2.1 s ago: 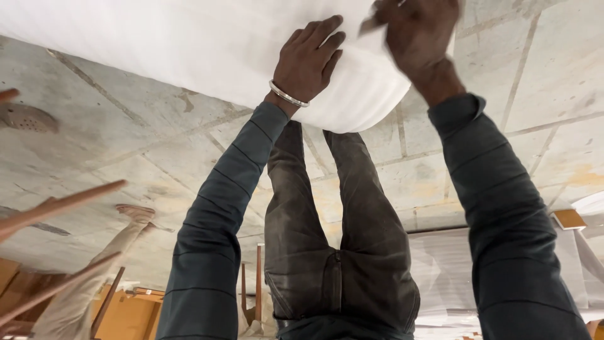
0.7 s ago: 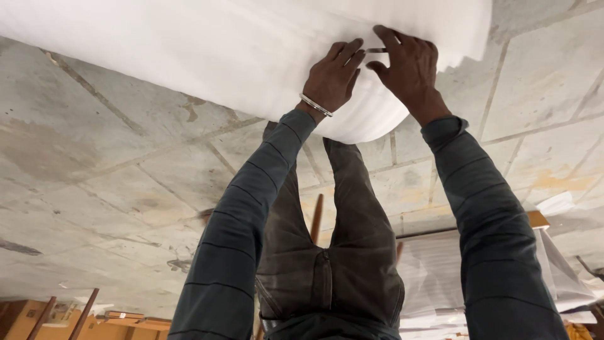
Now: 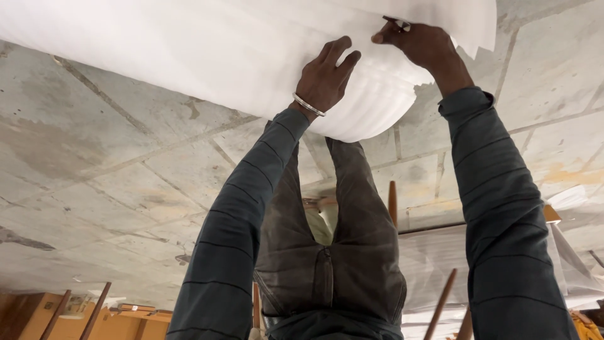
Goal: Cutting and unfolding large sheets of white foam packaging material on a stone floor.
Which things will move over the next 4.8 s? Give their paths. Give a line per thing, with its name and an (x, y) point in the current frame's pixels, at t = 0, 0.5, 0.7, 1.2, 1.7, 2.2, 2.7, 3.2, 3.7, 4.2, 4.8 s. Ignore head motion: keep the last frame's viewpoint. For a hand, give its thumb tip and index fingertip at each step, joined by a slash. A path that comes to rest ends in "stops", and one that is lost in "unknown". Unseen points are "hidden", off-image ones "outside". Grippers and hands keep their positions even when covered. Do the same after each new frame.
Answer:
large white foam roll: (245, 47) (245, 47) (245, 47) (244, 56) (237, 57) (236, 59) (238, 60) (240, 61) (242, 62) (242, 62) (236, 61)
small metal cutter blade: (395, 22) (378, 34) (369, 49) (389, 25) (360, 56) (358, 44) (355, 53) (355, 51) (356, 52) (355, 50) (356, 88)
left hand: (348, 67)/(355, 54) (349, 49)/(352, 42) (351, 45)/(349, 42) (351, 42)/(351, 36) (346, 32)/(344, 29) (344, 29)/(342, 29) (344, 30)/(341, 30) (345, 29)/(341, 28) (344, 28)/(341, 30) (347, 30)/(343, 28) (335, 28)/(331, 31)
right hand: (377, 39)/(387, 33) (380, 20)/(384, 17) (364, 55)/(369, 42) (378, 32)/(386, 26) (354, 69)/(362, 43) (352, 59)/(364, 43) (362, 52)/(364, 51) (354, 59)/(361, 51) (355, 58)/(361, 51) (363, 47)/(366, 47) (352, 66)/(358, 61)

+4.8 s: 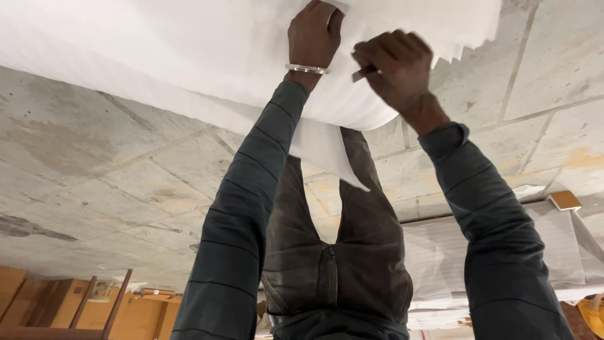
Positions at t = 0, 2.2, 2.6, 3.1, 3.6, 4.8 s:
large white foam roll: (236, 45) (222, 51) (220, 53) (222, 54) (216, 56) (219, 52)
small metal cutter blade: (362, 74) (378, 16) (355, 45) (358, 43) (363, 24) (362, 40)
right hand: (358, 50)/(365, 45) (378, 16)/(379, 15) (351, 56)/(358, 36) (357, 46)/(360, 36) (373, 16)/(372, 16) (360, 42)/(364, 31)

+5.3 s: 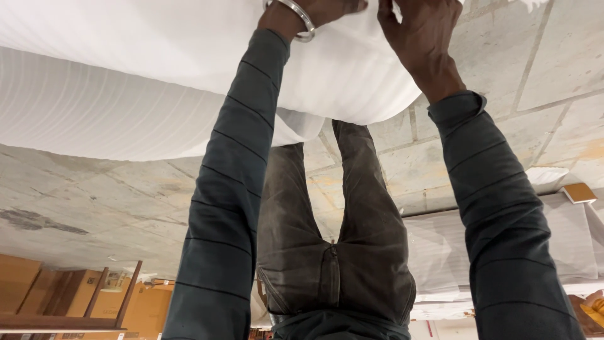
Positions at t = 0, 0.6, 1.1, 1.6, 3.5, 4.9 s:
small metal cutter blade: hidden hidden (366, 23) (380, 4) (383, 13) hidden
right hand: (389, 1)/(387, 1) (362, 33)/(370, 5) (370, 20)/(373, 20) outside/(391, 1) (379, 1)/outside (379, 16)/(377, 11)

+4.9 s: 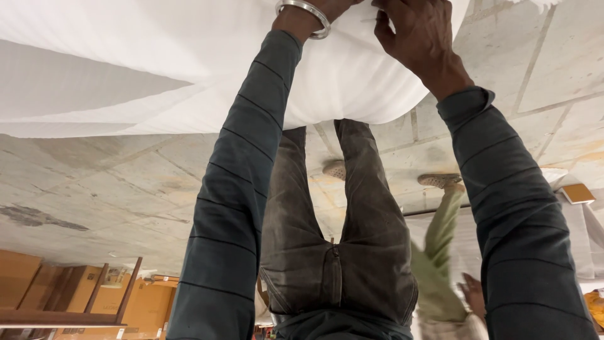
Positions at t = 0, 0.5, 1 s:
right hand: (384, 15)/(382, 10) (392, 6)/(396, 7) (386, 19)/(392, 6)

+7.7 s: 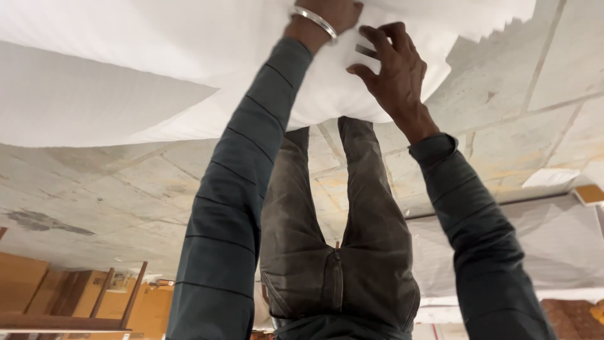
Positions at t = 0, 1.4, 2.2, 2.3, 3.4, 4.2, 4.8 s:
cut white foam sheets: (127, 106) (127, 106) (127, 106) (127, 106) (113, 45) (153, 51) (36, 24)
right hand: (349, 69)/(364, 32) (359, 56)/(369, 11) (356, 35)/outside (371, 30)/outside (410, 10)/outside outside (354, 38)/(360, 7)

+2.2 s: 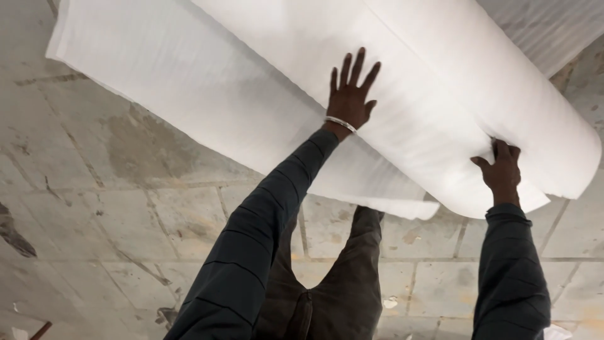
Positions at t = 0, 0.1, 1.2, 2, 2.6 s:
large white foam roll: (411, 66) (410, 63) (427, 45) (411, 59) (391, 31)
cut white foam sheets: (231, 104) (231, 104) (261, 82) (283, 99) (272, 55)
left hand: (377, 104)/(383, 63) (364, 101)/(370, 61) (278, 127)/(278, 130) (341, 157)/(338, 159) outside
right hand: (470, 158)/(495, 140) (477, 159)/(500, 143) (516, 159)/(527, 141) (482, 137)/(496, 114) (458, 158)/(466, 141)

